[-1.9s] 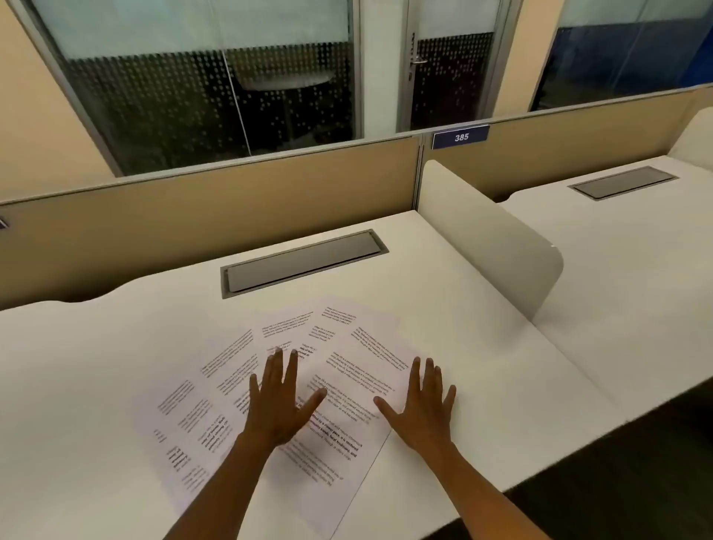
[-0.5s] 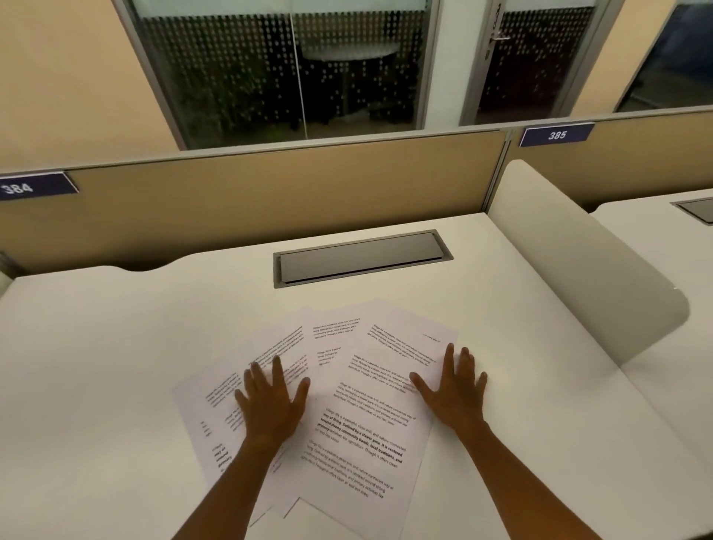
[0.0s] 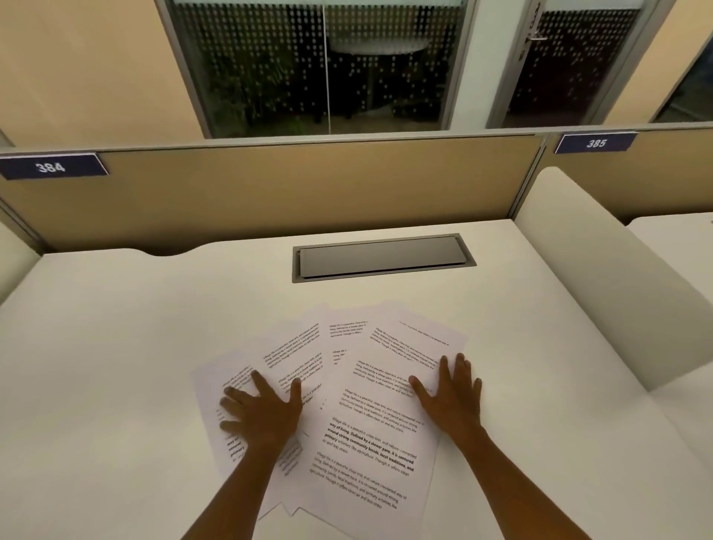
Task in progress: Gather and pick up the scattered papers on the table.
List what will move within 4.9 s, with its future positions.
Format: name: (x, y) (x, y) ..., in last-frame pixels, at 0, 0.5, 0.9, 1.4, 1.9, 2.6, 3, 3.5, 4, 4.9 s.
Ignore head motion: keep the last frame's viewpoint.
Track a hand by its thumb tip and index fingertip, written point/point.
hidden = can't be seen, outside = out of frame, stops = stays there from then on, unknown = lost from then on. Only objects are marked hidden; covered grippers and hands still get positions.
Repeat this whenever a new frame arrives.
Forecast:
left hand: (298, 380)/(252, 376) (328, 368)/(288, 346) (292, 377)/(264, 365) (326, 388)/(291, 366) (293, 374)/(269, 368) (277, 360)/(270, 374) (274, 360)/(268, 376) (299, 389)/(281, 384) (297, 381)/(277, 380) (340, 367)/(327, 377)
right hand: (414, 377)/(448, 354) (388, 371)/(415, 345) (392, 372)/(426, 346) (357, 386)/(397, 355) (385, 369)/(418, 351) (402, 356)/(405, 380) (401, 358)/(409, 375) (393, 378)/(406, 381) (383, 375)/(400, 369) (365, 362)/(379, 388)

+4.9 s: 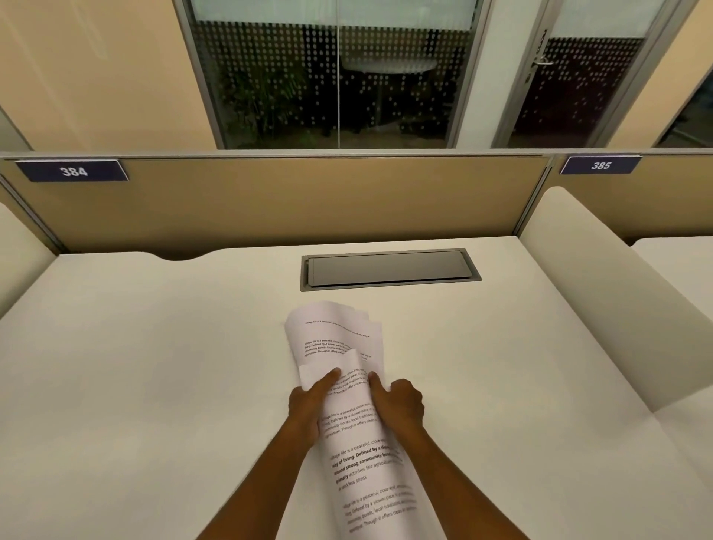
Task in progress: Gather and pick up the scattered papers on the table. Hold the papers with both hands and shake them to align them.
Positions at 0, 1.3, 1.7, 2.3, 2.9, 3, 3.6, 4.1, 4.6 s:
stack of printed white papers: (354, 412) (341, 400) (350, 368) (357, 280) (354, 302) (353, 310) (356, 343) stops
left hand: (347, 375)/(333, 384) (310, 395)/(305, 374) (315, 358)/(309, 337) (320, 289)/(311, 272) (320, 297)/(308, 288) (321, 303)/(309, 296) (324, 325)/(314, 318) (296, 277)/(307, 308) (291, 281)/(308, 307)
right hand: (372, 371)/(384, 398) (368, 397)/(403, 366) (383, 347)/(391, 331) (388, 283)/(401, 267) (392, 297)/(403, 285) (394, 306)/(404, 297) (388, 329)/(402, 313) (430, 271)/(414, 295) (416, 276)/(407, 292)

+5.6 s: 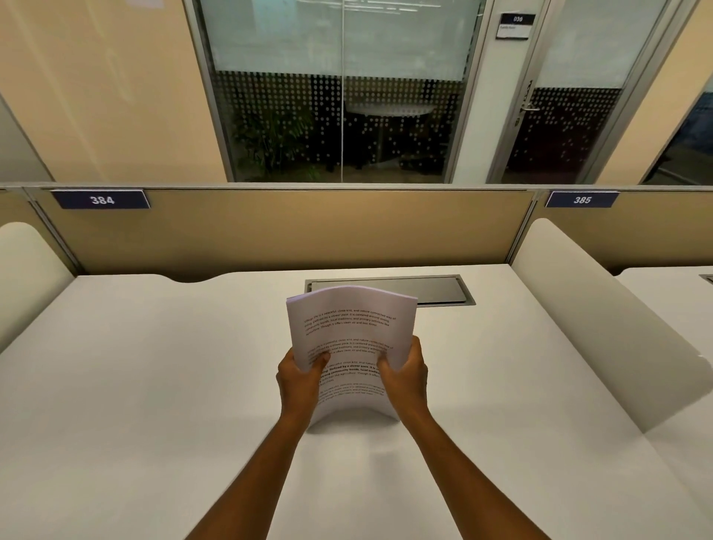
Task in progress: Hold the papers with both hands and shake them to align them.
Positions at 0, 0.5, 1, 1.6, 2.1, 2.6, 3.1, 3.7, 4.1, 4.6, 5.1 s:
stack of printed white papers: (352, 352) (356, 339) (355, 346) (359, 345) (342, 318) (354, 325) (356, 336) (348, 355) (348, 363) (349, 363) (353, 328)
left hand: (327, 352)/(316, 342) (327, 342)/(322, 337) (326, 356)/(320, 345) (325, 356)/(319, 345) (308, 308)/(311, 306) (325, 312)/(311, 315) (291, 341)/(291, 328) (287, 362)/(287, 352) (291, 373)/(287, 358) (291, 375)/(289, 361) (293, 307)/(295, 302)
right hand: (377, 349)/(395, 334) (381, 345)/(395, 327) (378, 359)/(395, 339) (383, 348)/(400, 332) (409, 308)/(418, 292) (409, 302)/(409, 304) (415, 319)/(415, 314) (406, 355)/(413, 341) (403, 369)/(412, 354) (403, 367)/(413, 353) (408, 336)/(428, 319)

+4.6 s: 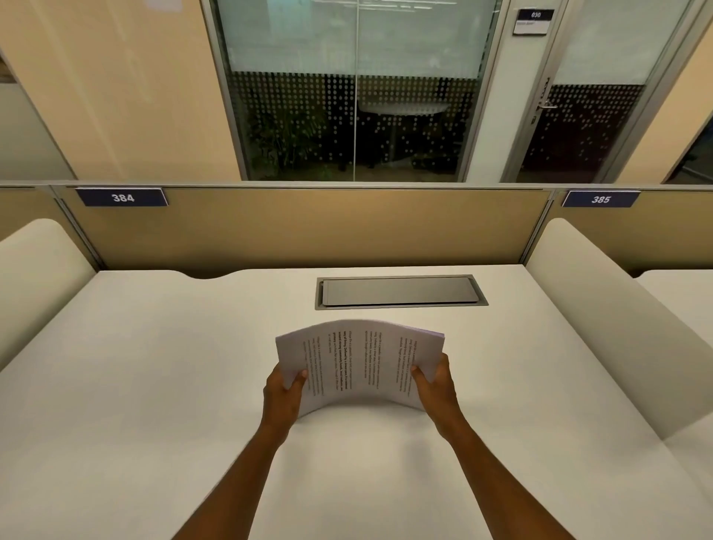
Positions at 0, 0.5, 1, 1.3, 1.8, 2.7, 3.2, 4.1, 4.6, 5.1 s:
stack of printed white papers: (360, 361) (364, 326) (368, 318) (371, 316) (372, 324) (359, 350) (357, 351) (358, 302) (372, 329) (375, 347)
left hand: (303, 371)/(300, 357) (306, 304)/(308, 299) (341, 268)/(341, 266) (342, 276)/(318, 277) (330, 325)/(334, 316) (318, 364)/(316, 346) (315, 366)/(314, 351) (309, 285)/(312, 288) (336, 299)/(329, 300) (304, 333)/(303, 328)
right hand: (414, 365)/(424, 352) (420, 335)/(440, 319) (395, 299)/(396, 293) (406, 297)/(409, 294) (410, 313)/(411, 308) (402, 359)/(400, 346) (397, 362)/(397, 347) (425, 305)/(437, 292) (420, 306)/(421, 305) (433, 331)/(432, 325)

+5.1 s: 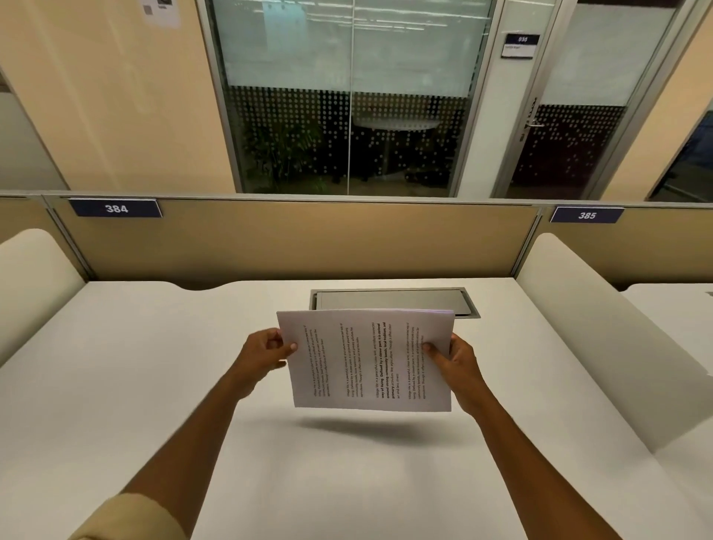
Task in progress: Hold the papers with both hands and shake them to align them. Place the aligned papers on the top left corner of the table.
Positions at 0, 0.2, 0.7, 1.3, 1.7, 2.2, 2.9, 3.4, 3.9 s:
stack of printed white papers: (369, 361) (362, 365) (359, 367) (358, 373) (356, 362) (350, 331) (383, 345) (379, 363) (365, 383)
left hand: (297, 346)/(296, 341) (295, 361)/(302, 354) (288, 378)/(295, 370) (284, 382)/(291, 376) (280, 348)/(290, 347) (308, 281)/(306, 290) (325, 306)/(314, 298) (336, 374)/(335, 375) (323, 388)/(323, 389)
right hand: (426, 344)/(425, 338) (420, 353)/(420, 346) (414, 370)/(416, 357) (417, 379)/(417, 364) (415, 368)/(419, 355) (408, 344)/(407, 328) (426, 348)/(421, 347) (419, 367)/(416, 365) (410, 388)/(405, 387)

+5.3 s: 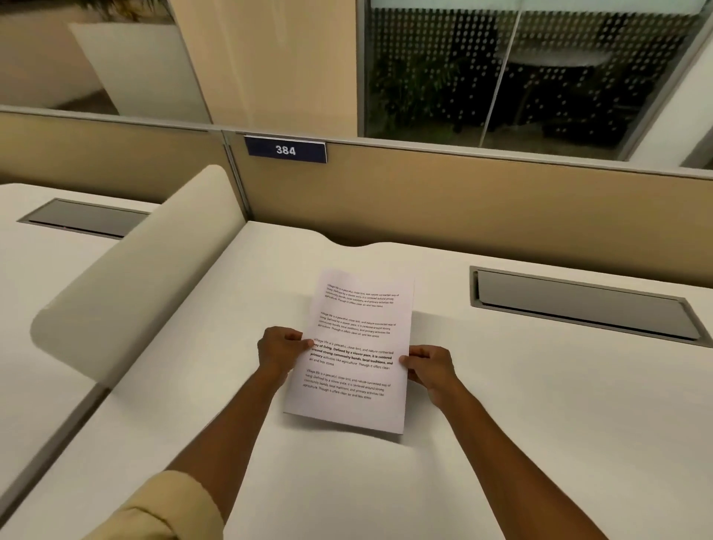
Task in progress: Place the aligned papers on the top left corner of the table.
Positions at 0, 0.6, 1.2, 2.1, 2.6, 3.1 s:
stack of printed white papers: (354, 347) (276, 297) (259, 270) (255, 261) stops
left hand: (315, 344)/(308, 345) (245, 290)/(239, 282) (230, 264)/(224, 259) (216, 258)/(220, 257) stops
right hand: (400, 362)/(400, 354) (313, 306)/(315, 299) (288, 276)/(292, 271) (279, 268)/(285, 268) (281, 268)/(283, 271) (281, 268)/(291, 264)

